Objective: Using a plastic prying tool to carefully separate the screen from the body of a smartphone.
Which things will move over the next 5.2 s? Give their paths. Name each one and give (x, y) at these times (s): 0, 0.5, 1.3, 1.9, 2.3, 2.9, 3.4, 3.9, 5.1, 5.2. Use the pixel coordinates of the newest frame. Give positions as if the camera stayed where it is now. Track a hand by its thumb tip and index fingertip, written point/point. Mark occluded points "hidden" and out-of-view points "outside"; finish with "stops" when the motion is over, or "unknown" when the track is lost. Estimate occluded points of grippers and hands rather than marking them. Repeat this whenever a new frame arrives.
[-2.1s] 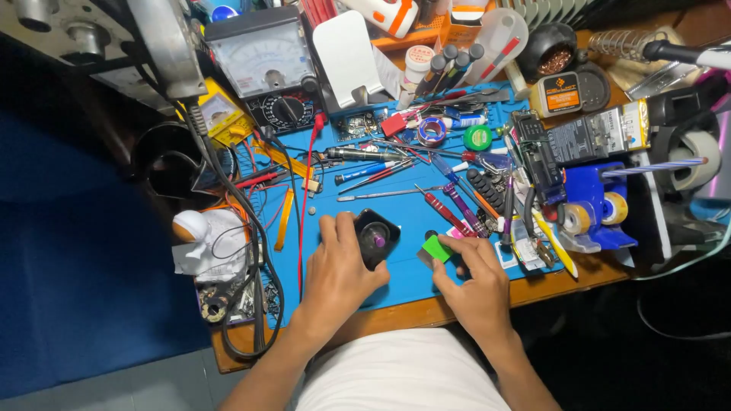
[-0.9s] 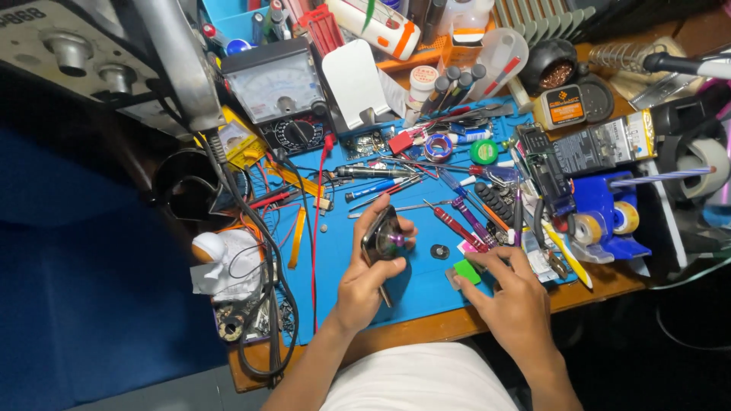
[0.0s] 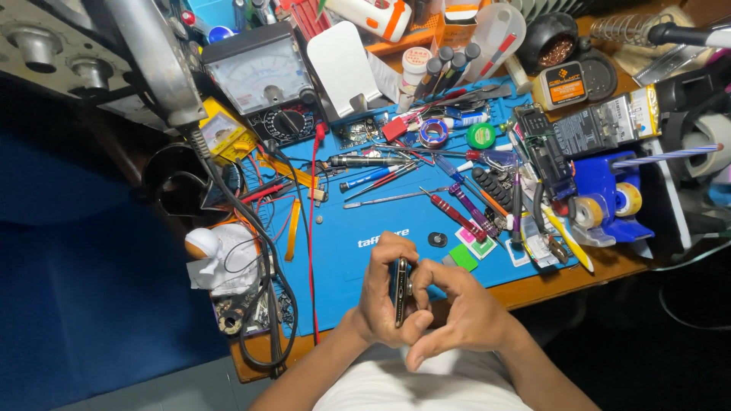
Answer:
black smartphone with suction cup: (401, 292) (409, 281) (381, 255) (400, 245) (408, 247) (412, 255) (413, 256) (413, 255) (419, 260) (418, 264)
green-handled prying blade: (461, 258) (461, 258) (461, 258) (480, 257) (448, 268) (420, 275) (415, 277) (417, 278) (424, 279) (428, 277)
left hand: (426, 310)/(413, 260) (432, 334)/(417, 245) (406, 247)/(411, 226) (430, 249)/(433, 233) (432, 257)/(440, 238) (432, 262)/(444, 246) (419, 271)/(442, 247) (434, 270)/(443, 248) (437, 283)/(448, 255) (436, 284)/(451, 258)
right hand: (409, 361)/(431, 307) (415, 342)/(438, 303) (449, 262)/(463, 238) (470, 253)/(466, 245) (458, 276)/(444, 264) (437, 273)/(422, 261) (431, 278)/(417, 261) (435, 274)/(419, 261) (441, 279)/(420, 267) (446, 279)/(423, 265)

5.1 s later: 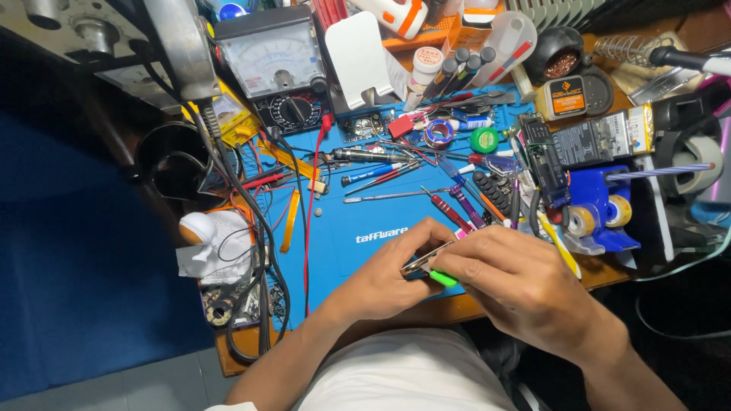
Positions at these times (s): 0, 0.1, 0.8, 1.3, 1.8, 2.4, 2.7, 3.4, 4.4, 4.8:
green-handled prying blade: (441, 276) (444, 275) (436, 284) (441, 275) (437, 273) (457, 280) (460, 284) (457, 283) (454, 277) (457, 274)
left hand: (442, 282)/(454, 256) (441, 284)/(456, 259) (447, 275)/(455, 254) (450, 290)/(448, 267) (450, 286)/(444, 270) (452, 276)/(457, 256) (448, 278)/(459, 259) stops
right hand: (453, 278)/(432, 265) (457, 278)/(434, 264) (447, 277)/(432, 264) (453, 278)/(436, 272) (450, 277)/(444, 275) (463, 278)/(456, 264) (461, 283)/(463, 269) (462, 279)/(460, 267) (469, 275)/(455, 264) (471, 277)/(451, 265)

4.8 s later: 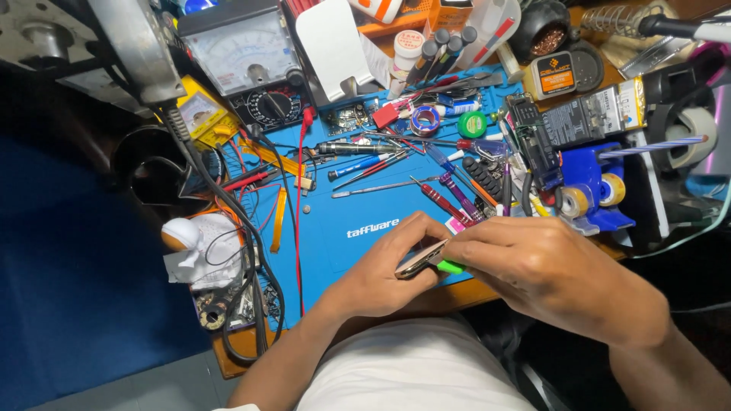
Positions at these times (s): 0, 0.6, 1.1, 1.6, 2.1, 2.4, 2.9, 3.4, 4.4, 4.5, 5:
black smartphone with suction cup: (420, 260) (419, 265) (416, 251) (410, 243) (410, 247) (413, 254) (414, 262) (409, 253) (401, 246) (394, 243) (391, 240)
green-handled prying blade: (448, 265) (444, 253) (436, 269) (427, 263) (426, 266) (431, 272) (437, 266) (423, 277) (496, 249) (481, 253) (455, 259)
left hand: (439, 268)/(452, 252) (445, 277)/(441, 259) (439, 263)/(445, 244) (433, 258)/(435, 238) (437, 265)/(436, 240) (439, 269)/(443, 246) (439, 275)/(445, 253) (436, 268)/(435, 245) (434, 251)/(429, 224) (419, 241)/(420, 213) (417, 244)/(421, 218)
right hand: (462, 267)/(442, 256) (456, 257)/(450, 257) (445, 266)/(435, 252) (432, 253)/(424, 245) (439, 257)/(423, 248) (441, 265)/(427, 255) (447, 266)/(437, 258) (433, 272)/(418, 258) (480, 262)/(508, 229) (471, 260)/(479, 241) (463, 257)/(452, 245)

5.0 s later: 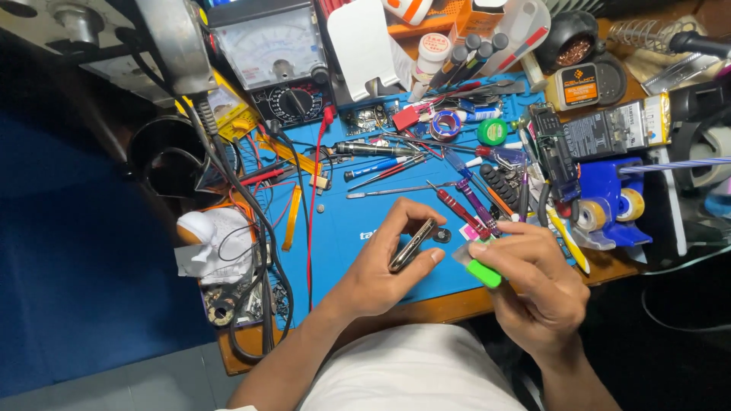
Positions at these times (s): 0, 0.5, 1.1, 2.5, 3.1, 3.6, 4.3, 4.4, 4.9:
black smartphone with suction cup: (412, 245) (418, 249) (418, 256) (417, 260) (423, 268) (413, 263) (405, 263) (393, 255) (392, 259)
green-handled prying blade: (479, 268) (450, 263) (449, 269) (447, 262) (445, 259) (439, 275) (429, 253) (423, 248) (420, 253)
left hand: (440, 250)/(444, 224) (442, 257)/(450, 224) (436, 265)/(455, 238) (436, 277)/(446, 252) (417, 275)/(437, 263) (412, 276)/(439, 255) (392, 266)/(396, 227) (387, 267)/(366, 258) (424, 269)/(377, 265)
right hand: (487, 266)/(476, 253) (458, 247)/(438, 245) (458, 252)/(435, 252) (461, 265)/(439, 250) (456, 273)/(439, 259) (452, 274)/(437, 259) (430, 265)/(419, 255) (423, 264)/(418, 254) (418, 269)/(414, 258)

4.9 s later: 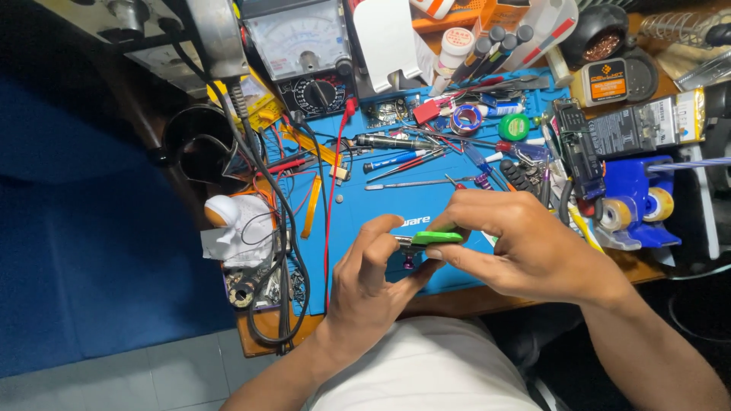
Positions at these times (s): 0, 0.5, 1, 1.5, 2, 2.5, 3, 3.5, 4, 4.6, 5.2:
black smartphone with suction cup: (408, 244) (411, 247) (416, 252) (409, 236) (387, 231) (363, 227) (362, 227) (362, 229) (364, 230) stops
green-handled prying blade: (436, 239) (440, 244) (440, 245) (446, 224) (440, 239) (404, 244) (401, 244) (400, 249) (402, 253) stops
left hand: (439, 257)/(394, 249) (442, 254)/(405, 252) (441, 253)/(407, 255) (434, 239)/(391, 229) (359, 215)/(344, 228) (352, 213)/(325, 230) (362, 213)/(329, 232) (362, 208)/(330, 234) (368, 211)/(333, 236) (372, 213)/(336, 237) (375, 218)/(337, 241)
right hand: (434, 254)/(430, 244) (440, 260)/(439, 256) (440, 261)/(442, 259) (439, 233)/(437, 231) (433, 241)/(431, 237) (392, 245)/(398, 233) (392, 244)/(400, 233) (390, 241)/(395, 235) (394, 243)/(398, 238) (399, 245)/(399, 238) (401, 245)/(400, 241)

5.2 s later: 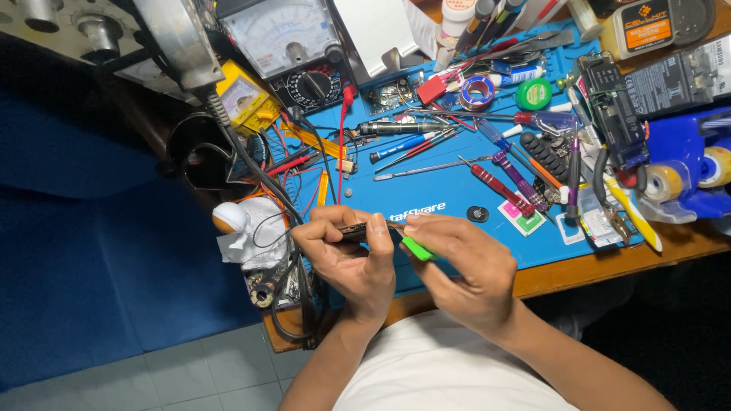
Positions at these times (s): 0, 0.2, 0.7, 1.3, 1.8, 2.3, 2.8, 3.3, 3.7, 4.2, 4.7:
black smartphone with suction cup: (365, 233) (366, 234) (370, 233) (395, 231) (400, 224) (456, 245) (415, 245) (431, 262) (435, 267) (443, 262) (441, 254)
green-handled prying blade: (416, 248) (417, 246) (424, 238) (448, 198) (459, 189) stops
left hand: (376, 215)/(339, 241) (374, 216)/(338, 242) (379, 218)/(338, 239) (399, 213)/(354, 227) (335, 180)/(322, 205) (385, 249)/(427, 244) (450, 311)/(390, 175) (466, 303)/(416, 193) (454, 288)/(422, 196) (459, 282)/(431, 191) (466, 282)/(428, 182)
right hand: (407, 241)/(404, 238) (408, 241)/(404, 236) (412, 240)/(408, 237) (435, 211)/(432, 188) (441, 253)/(432, 207) (512, 223)/(481, 214) (468, 270)/(454, 229) (451, 297)/(463, 293) (456, 304)/(467, 298) (463, 302)/(476, 292) (455, 297)/(463, 281)

